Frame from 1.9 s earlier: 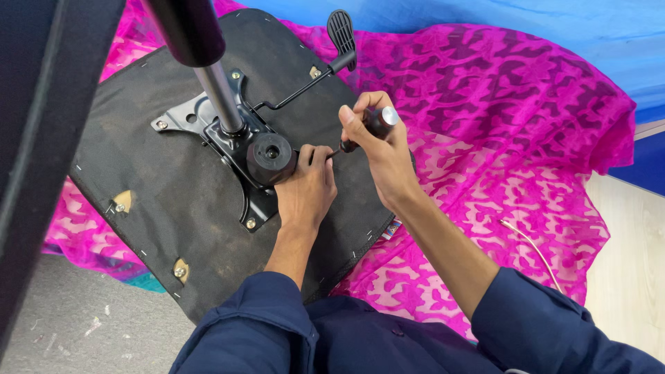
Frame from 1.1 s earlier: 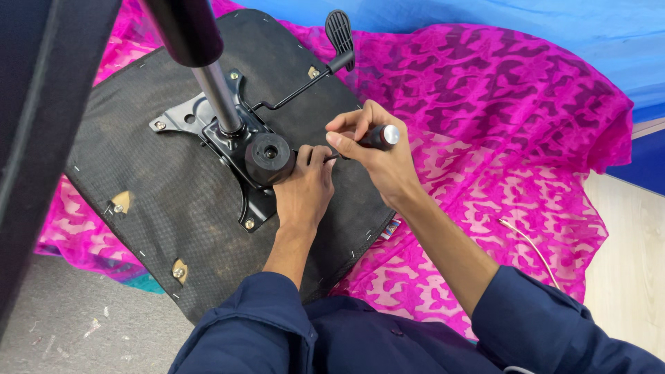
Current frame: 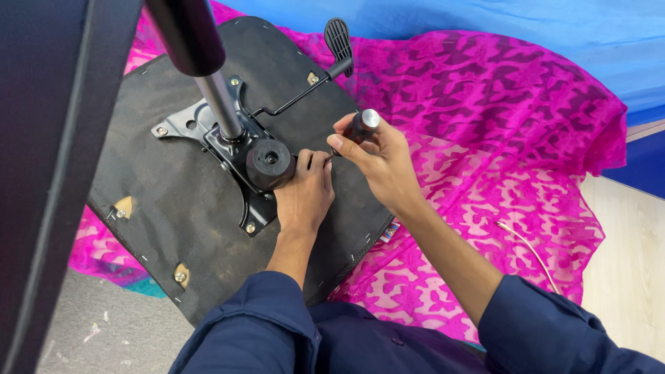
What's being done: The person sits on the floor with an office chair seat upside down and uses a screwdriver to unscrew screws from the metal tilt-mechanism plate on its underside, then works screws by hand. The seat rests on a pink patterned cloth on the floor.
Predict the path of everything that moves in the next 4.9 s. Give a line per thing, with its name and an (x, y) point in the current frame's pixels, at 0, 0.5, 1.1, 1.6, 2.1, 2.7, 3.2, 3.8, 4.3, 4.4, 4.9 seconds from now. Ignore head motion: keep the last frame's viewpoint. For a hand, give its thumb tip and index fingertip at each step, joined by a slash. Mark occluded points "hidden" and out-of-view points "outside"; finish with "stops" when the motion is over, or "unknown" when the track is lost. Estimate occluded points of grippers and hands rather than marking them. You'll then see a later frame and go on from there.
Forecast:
black and red screwdriver: (352, 134) (368, 153) (369, 153) (371, 144) (371, 143) (372, 144) (362, 155) (357, 137) (348, 136) (351, 138) (368, 154)
left hand: (328, 164)/(324, 160) (328, 167)/(324, 162) (326, 168)/(323, 161) (327, 167)/(326, 162) (326, 166)/(325, 162) (327, 167)/(325, 163) (325, 164)/(323, 159) (325, 163)/(328, 156) (318, 168)/(325, 152) (316, 170)/(326, 152) (321, 170)/(320, 159)
right hand: (333, 140)/(338, 127) (339, 136)/(354, 143) (341, 133)/(348, 153) (347, 120)/(353, 145) (346, 120)/(356, 143) (344, 125)/(355, 145) (330, 152)/(347, 147) (344, 135)/(350, 110) (346, 121)/(357, 91) (345, 126)/(360, 107) (358, 137)/(374, 136)

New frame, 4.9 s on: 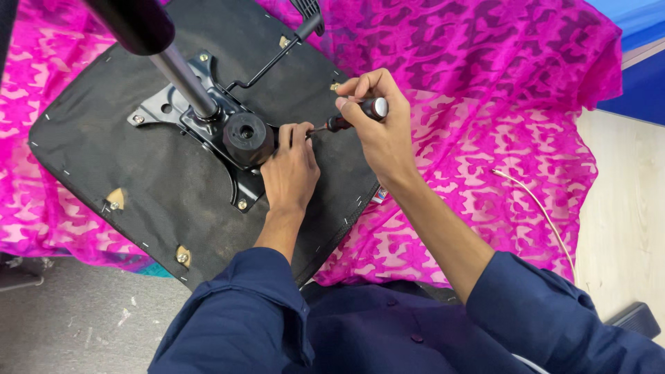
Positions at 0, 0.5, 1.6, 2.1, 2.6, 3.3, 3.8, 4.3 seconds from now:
black and red screwdriver: (351, 116) (348, 120) (350, 97) (364, 96) (362, 100) (356, 91) (354, 81) (361, 91)
left hand: (308, 140)/(306, 128) (308, 143)/(304, 125) (310, 140)/(304, 123) (311, 144)/(304, 134) (307, 142)/(297, 125) (308, 144)/(300, 126) (314, 147)/(312, 134) (314, 145)/(307, 148)
right hand: (340, 98)/(357, 96) (334, 96)/(344, 97) (351, 93)/(355, 69) (362, 78)/(366, 72) (370, 77)/(371, 75) (347, 67)/(360, 71) (346, 40)/(356, 56) (356, 47)/(374, 64)

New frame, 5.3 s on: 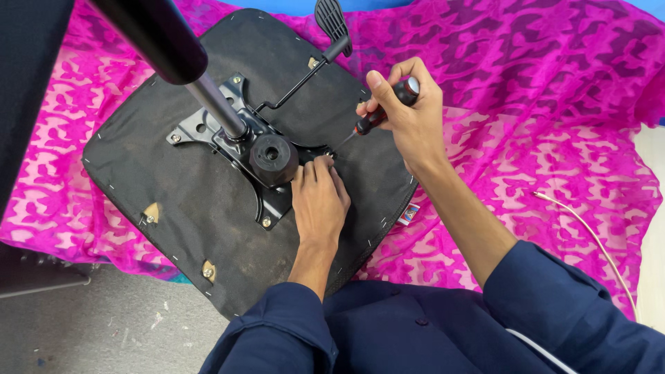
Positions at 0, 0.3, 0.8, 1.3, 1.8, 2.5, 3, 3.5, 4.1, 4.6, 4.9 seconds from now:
black and red screwdriver: (379, 112) (366, 103) (361, 111) (350, 112) (355, 99) (352, 97) (361, 109) (349, 97) (366, 109) (356, 102) (366, 109)
left hand: (332, 169)/(329, 163) (343, 171)/(333, 178) stops
right hand: (373, 74)/(388, 84) (366, 88)/(365, 63) (338, 80)/(354, 89) (326, 108)/(348, 96) (350, 94)/(349, 73) (347, 81)/(343, 68) (331, 89)/(357, 79) (344, 87)/(339, 66) (342, 85)/(364, 86) (335, 98)/(356, 83) (339, 83)/(363, 86)

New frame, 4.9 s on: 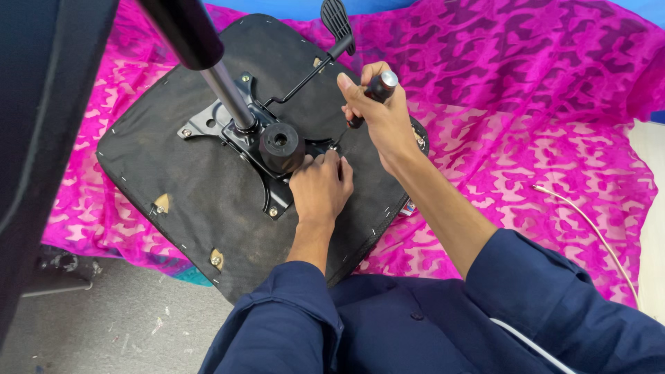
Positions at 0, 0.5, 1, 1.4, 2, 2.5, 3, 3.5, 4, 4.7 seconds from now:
black and red screwdriver: (367, 105) (357, 94) (372, 109) (356, 97) (367, 111) (361, 102) (361, 98) (372, 111) (390, 88) (376, 93)
right hand: (342, 79)/(364, 83) (343, 81)/(344, 69) (350, 83)/(367, 95) (349, 96)/(347, 76) (341, 93)/(360, 103) (349, 99)/(356, 76) (343, 104)/(352, 93) (343, 105)/(365, 105) (378, 85)/(396, 71) (359, 98)/(377, 77)

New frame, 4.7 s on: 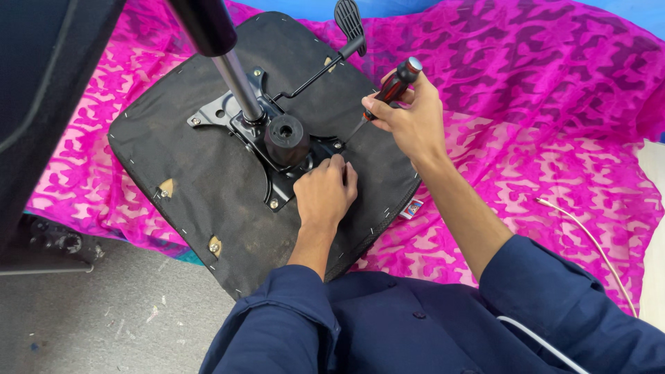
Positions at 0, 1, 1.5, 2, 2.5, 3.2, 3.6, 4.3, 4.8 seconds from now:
black and red screwdriver: (384, 96) (383, 96) (382, 98) (378, 98) (375, 97) (361, 104) (363, 95) (368, 109) (357, 97)
right hand: (367, 100)/(386, 81) (366, 98)/(385, 81) (366, 100)/(385, 83) (363, 97)/(376, 86) (359, 75)/(371, 48) (343, 78)/(367, 74) (365, 52)/(362, 60) (353, 83)/(372, 88) (365, 63)/(348, 69)

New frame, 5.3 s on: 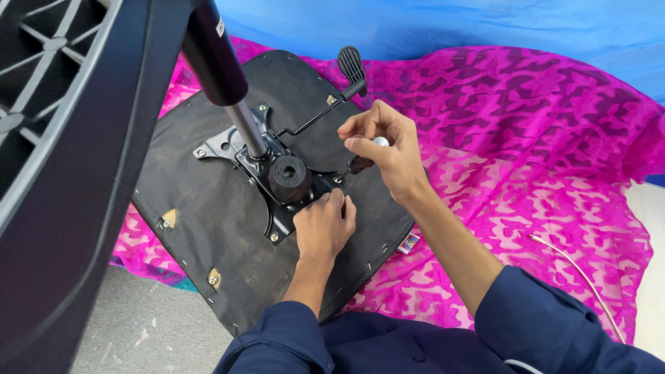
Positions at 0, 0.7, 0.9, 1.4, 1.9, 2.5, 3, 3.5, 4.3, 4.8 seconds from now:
black and red screwdriver: (364, 158) (361, 138) (367, 148) (362, 146) (361, 150) (364, 144) (358, 146) (363, 147) (365, 157) (358, 143)
right hand: (344, 138)/(368, 139) (361, 112)/(361, 109) (352, 127)/(378, 124) (350, 128)/(360, 117) (340, 136)/(359, 130) (356, 119)/(365, 120) (342, 134)/(363, 119) (353, 121)/(358, 121) (341, 141)/(366, 145) (348, 138)/(355, 113)

